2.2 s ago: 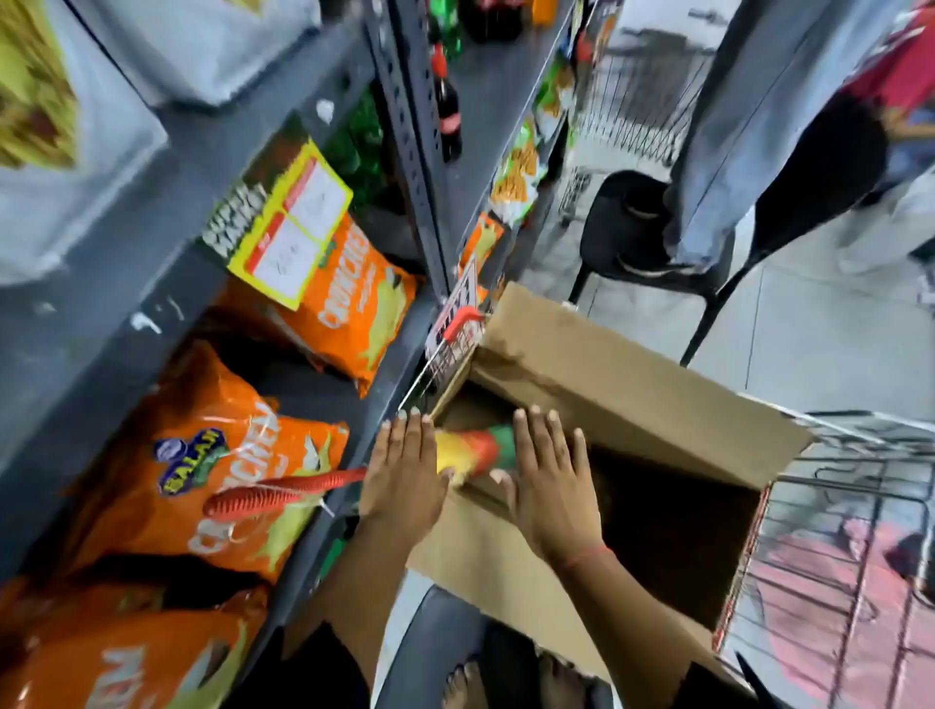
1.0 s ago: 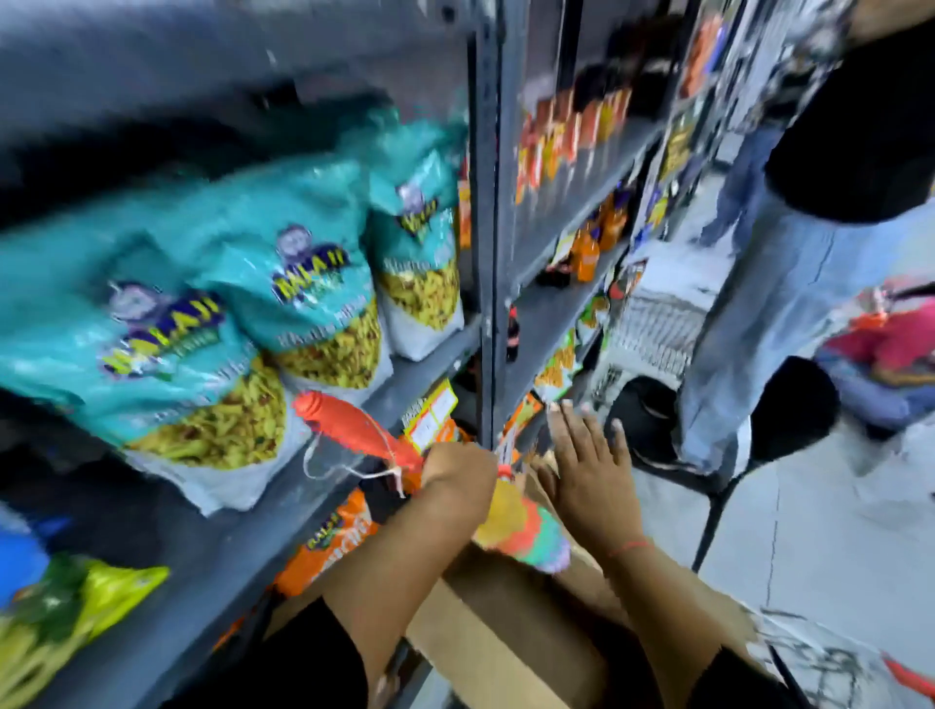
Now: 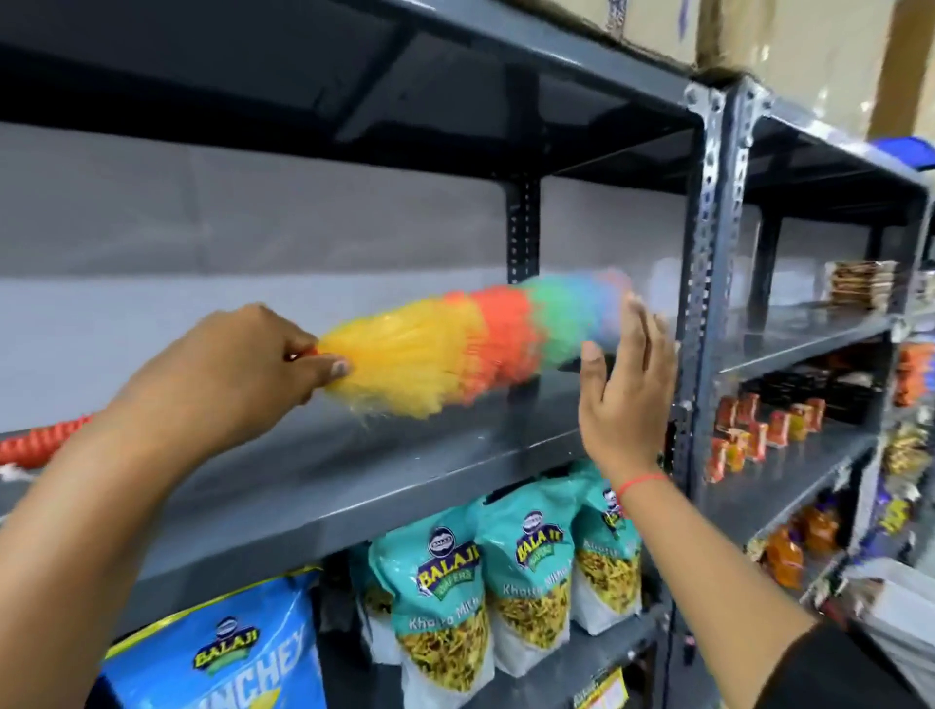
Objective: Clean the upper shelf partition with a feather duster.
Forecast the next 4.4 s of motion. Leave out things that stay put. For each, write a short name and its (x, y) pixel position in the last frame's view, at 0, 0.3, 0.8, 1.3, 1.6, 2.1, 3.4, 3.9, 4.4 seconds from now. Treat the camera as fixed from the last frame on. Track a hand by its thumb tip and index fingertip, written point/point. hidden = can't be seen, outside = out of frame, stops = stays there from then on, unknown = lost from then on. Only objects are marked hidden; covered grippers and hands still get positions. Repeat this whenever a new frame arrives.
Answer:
rainbow feather duster with red handle: (373, 363) (352, 443) (348, 425) (226, 435) (95, 526) outside outside outside hidden
left hand: (353, 354)/(324, 391) (316, 446)/(298, 477) (325, 420)/(314, 436) (202, 429)/(198, 444) (88, 518)/(108, 528) outside outside unknown
right hand: (594, 332)/(624, 299) (491, 405)/(524, 372) (496, 405)/(537, 368) (490, 411)/(532, 370) (295, 403)/(360, 339) (294, 405)/(360, 339) outside outside outside

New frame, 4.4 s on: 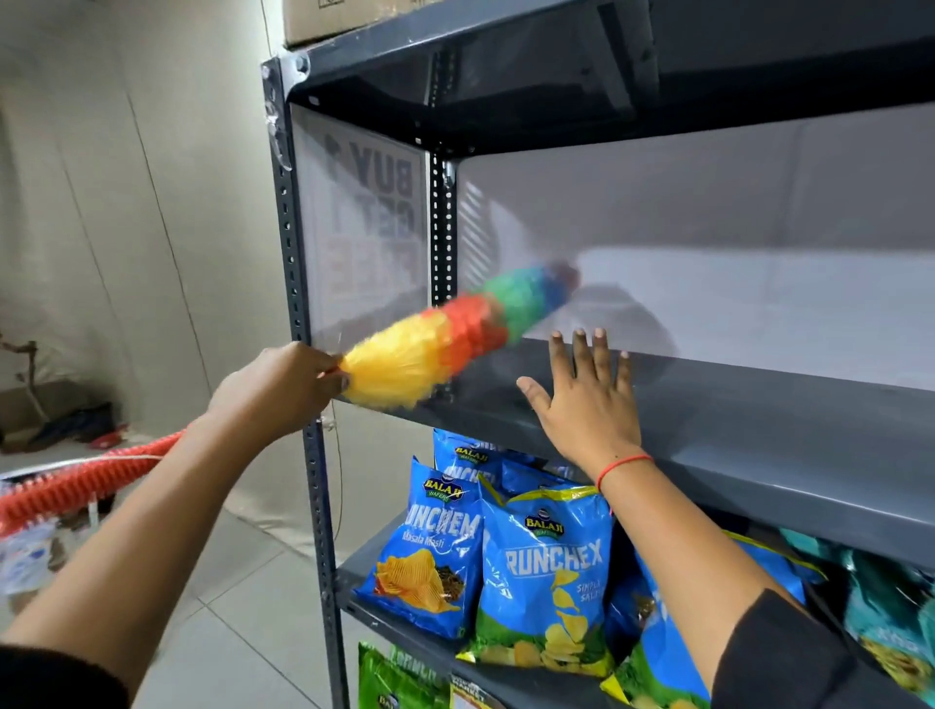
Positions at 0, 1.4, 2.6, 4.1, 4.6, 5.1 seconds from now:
rainbow feather duster with red handle: (373, 368) (421, 380) (621, 369) outside outside outside
left hand: (343, 370)/(343, 361) (391, 380)/(402, 378) (600, 366)/(582, 377) outside outside outside
right hand: (524, 375)/(560, 327) (524, 364)/(564, 324) (842, 393)/(932, 359) outside outside unknown

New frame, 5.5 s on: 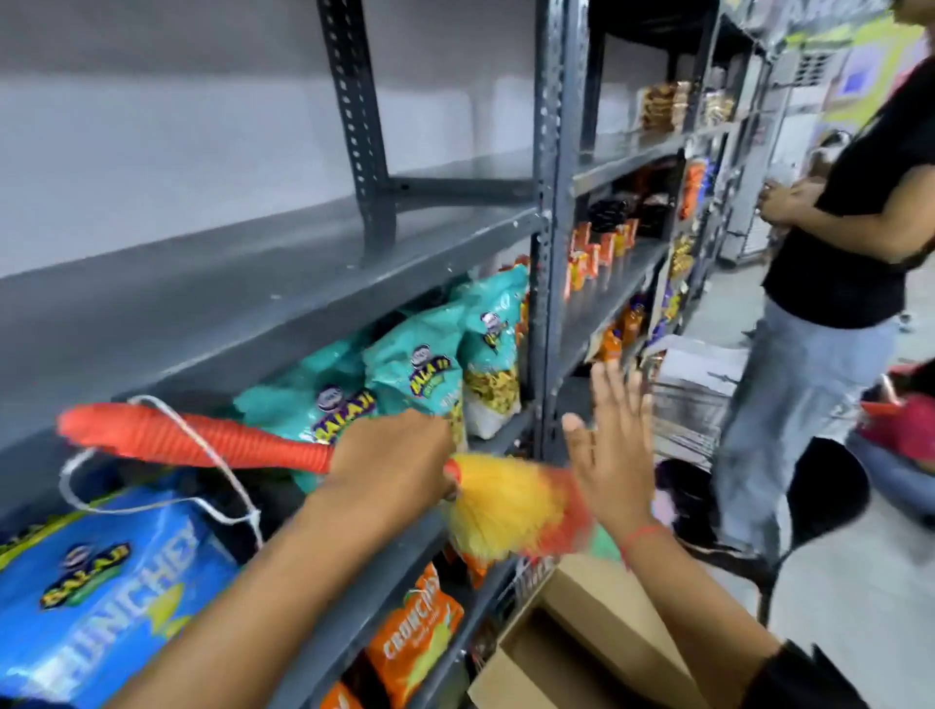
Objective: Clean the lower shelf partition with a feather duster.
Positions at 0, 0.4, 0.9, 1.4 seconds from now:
rainbow feather duster with red handle: (479, 497) (528, 593) (535, 627) (521, 647)
left hand: (462, 480)/(431, 452) (503, 554)/(504, 550) (508, 617)/(510, 619) (494, 637)/(495, 641)
right hand: (569, 405)/(598, 359) (561, 528)/(573, 510) (564, 578)/(575, 563) (568, 599)/(578, 604)

